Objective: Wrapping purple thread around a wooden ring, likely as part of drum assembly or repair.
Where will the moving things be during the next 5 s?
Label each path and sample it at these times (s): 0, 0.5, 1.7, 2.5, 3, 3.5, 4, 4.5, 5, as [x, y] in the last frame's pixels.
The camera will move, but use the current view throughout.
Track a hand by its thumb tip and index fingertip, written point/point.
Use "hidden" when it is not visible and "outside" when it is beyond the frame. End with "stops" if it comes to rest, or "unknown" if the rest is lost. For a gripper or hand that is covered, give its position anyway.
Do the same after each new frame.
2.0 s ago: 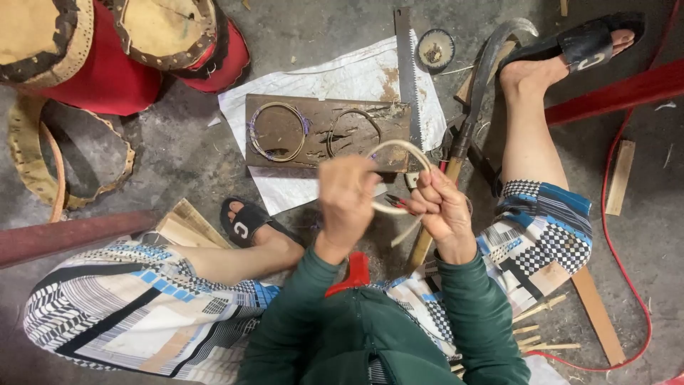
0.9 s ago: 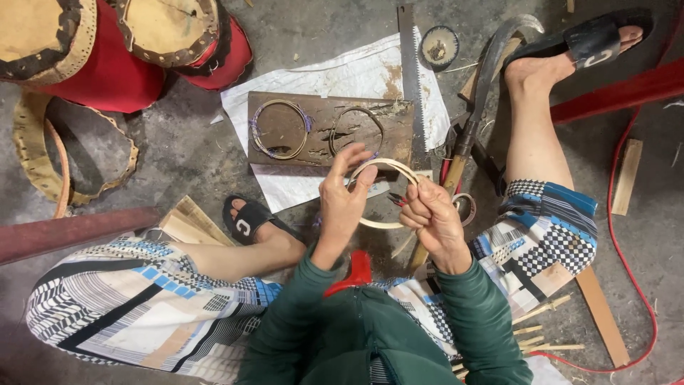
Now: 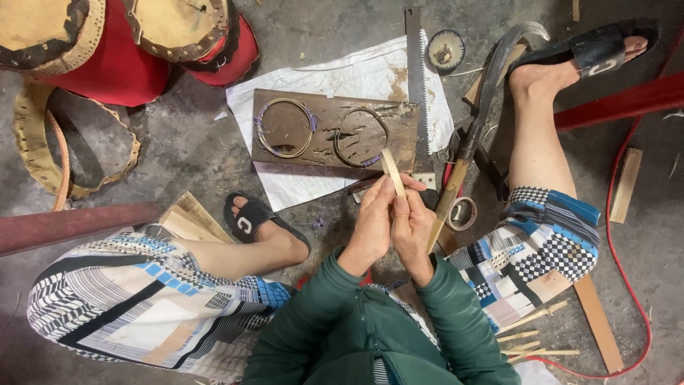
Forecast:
coiled pale bamboo strip: [393, 176] [382, 176] [381, 180] [364, 156] [368, 150] [382, 157] [398, 171] [398, 181] [399, 190]
left hand: [386, 182]/[399, 176] [376, 171]/[396, 178] [351, 164]/[362, 180] [321, 157]/[339, 180] [317, 153]/[336, 179] [334, 161]/[351, 187] [349, 165]/[368, 184] [355, 171]/[357, 201] [356, 168]/[353, 196]
right hand: [402, 194]/[391, 201] [383, 197]/[388, 206] [365, 221]/[374, 228] [371, 208]/[382, 203] [417, 175]/[398, 153] [439, 182]/[423, 150] [445, 192]/[429, 203] [431, 200]/[424, 213] [440, 221]/[415, 240]

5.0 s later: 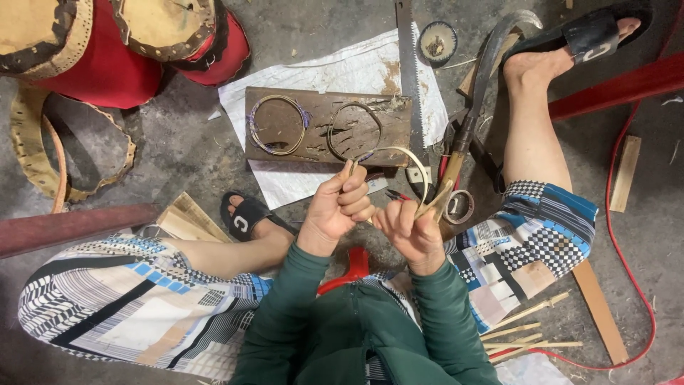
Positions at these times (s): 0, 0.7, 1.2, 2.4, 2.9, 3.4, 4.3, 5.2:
coiled pale bamboo strip: [391, 182] [408, 175] [405, 177] [383, 178] [379, 173] [345, 146] [396, 169] [376, 173]
left hand: [348, 162]/[346, 189] [398, 190]/[396, 214] [375, 173]/[380, 204] [360, 164]/[364, 194] [356, 163]/[365, 193] [302, 150]/[322, 173] [368, 169]/[378, 201] [355, 165]/[363, 193]
right hand: [433, 212]/[409, 233] [419, 171]/[423, 147] [426, 168]/[427, 155] [409, 168]/[406, 155] [396, 154]/[397, 148] [388, 173]/[377, 163] [409, 168]/[410, 156] [391, 166]/[393, 160]

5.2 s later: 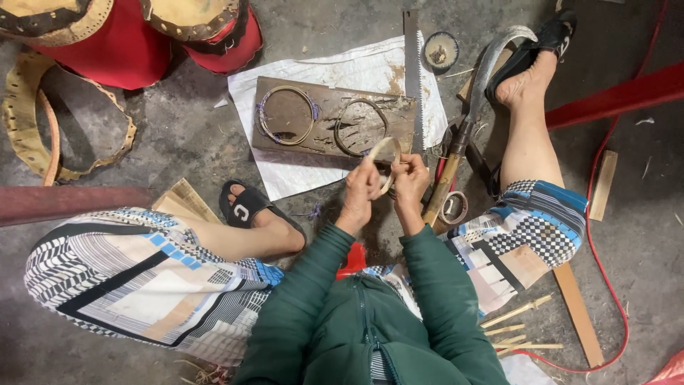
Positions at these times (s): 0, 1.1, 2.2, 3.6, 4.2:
coiled pale bamboo strip: [383, 167] [363, 124] stops
left hand: [365, 156]/[372, 183] [350, 134]/[339, 119] [343, 135]/[342, 126] [374, 155]/[338, 119] [375, 162]/[339, 122]
right hand: [395, 162]/[398, 156] [388, 123]/[386, 119] [380, 124]/[378, 126] [378, 113]/[379, 115] [376, 111]/[381, 114]

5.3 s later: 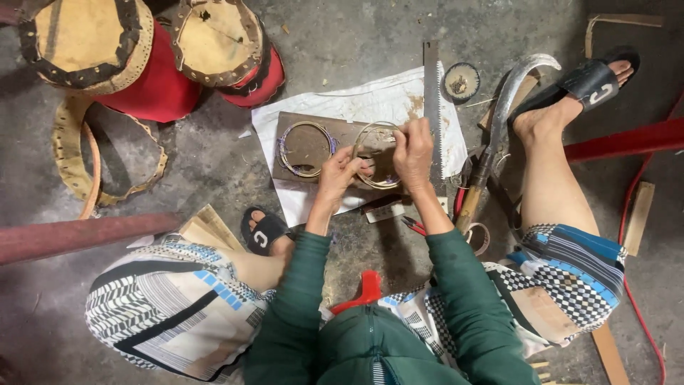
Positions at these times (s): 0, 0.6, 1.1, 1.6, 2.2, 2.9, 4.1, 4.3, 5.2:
coiled pale bamboo strip: [378, 154] [394, 150] [381, 158] [382, 157] [392, 164] [394, 209] [403, 174] [404, 174] [391, 215]
bamboo ring tied with purple thread: [378, 157] [391, 153] [378, 161] [377, 160] [389, 166] [393, 206] [397, 176] [399, 175] [391, 212]
left hand: [363, 161]/[360, 145] [400, 182]/[395, 162] [386, 184]/[376, 184] [394, 193]/[383, 185] [400, 200]/[390, 194] [387, 192]/[387, 159] [419, 214]/[405, 199] [414, 212]/[406, 197] [389, 186]/[404, 168]
right hand: [393, 128]/[401, 133] [413, 136]/[413, 142] [399, 153]/[399, 161] [387, 164]/[387, 166] [405, 155]/[403, 162] [414, 185]/[424, 182] [402, 169]/[401, 181] [401, 172]/[397, 177] [394, 185]/[410, 184]

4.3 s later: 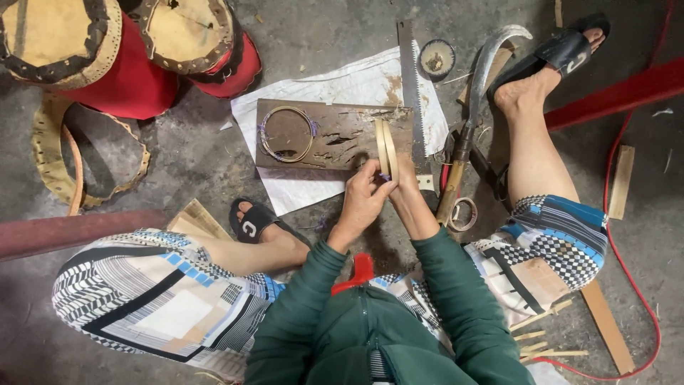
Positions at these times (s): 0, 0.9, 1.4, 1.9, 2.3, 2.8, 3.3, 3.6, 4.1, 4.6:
coiled pale bamboo strip: [388, 151] [374, 185] [385, 190] [377, 184] [377, 190] [361, 171] [365, 176] [369, 174] [364, 169] [362, 178]
bamboo ring tied with purple thread: [383, 152] [373, 181] [383, 186] [376, 181] [377, 187] [363, 170] [366, 174] [371, 173] [365, 169] [366, 176]
left hand: [398, 182]/[388, 168] [370, 156]/[383, 135] [380, 157]/[389, 146] [370, 154]/[377, 147] [368, 156]/[375, 150] [339, 143]/[342, 138] [342, 148]/[344, 140] [345, 149]/[350, 143] [338, 145]/[342, 141] [339, 150]/[343, 145]
right hand: [387, 152]/[384, 158] [375, 155]/[390, 153] [379, 157]/[389, 154] [391, 155]/[376, 148] [383, 153]/[378, 155] [396, 168]/[380, 160] [393, 169]/[390, 172] [397, 160]/[393, 166] [398, 166]/[383, 168] [386, 185]/[386, 183]

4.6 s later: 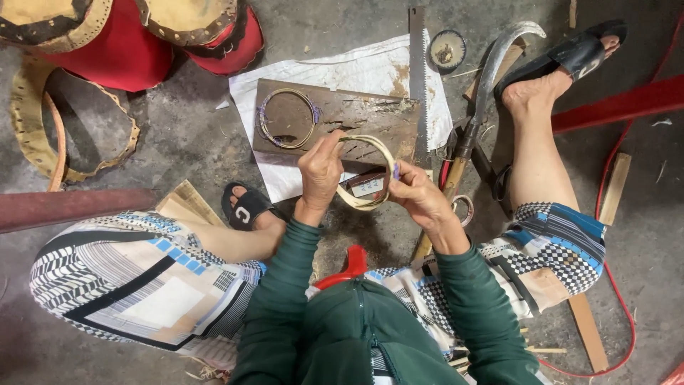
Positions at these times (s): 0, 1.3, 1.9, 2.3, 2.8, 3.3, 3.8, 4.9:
coiled pale bamboo strip: [363, 172] [373, 172] [374, 165] [380, 153] [384, 159] [416, 141] [397, 153] [371, 145]
bamboo ring tied with purple thread: [367, 171] [372, 169] [372, 161] [363, 150] [357, 147] stops
left hand: [341, 142]/[345, 137] [362, 136]/[367, 142] [369, 133]/[369, 136] [365, 118]/[364, 118] [381, 125]/[386, 105] [383, 177]/[400, 166] [407, 181]/[417, 194] [322, 141]/[338, 160]
right hand: [388, 182]/[387, 180] [375, 145]/[382, 150] [383, 140]/[387, 144] [391, 132]/[392, 134] [399, 126]/[395, 124] [449, 115]/[447, 110] [382, 146]/[376, 150] [431, 167]/[420, 178]

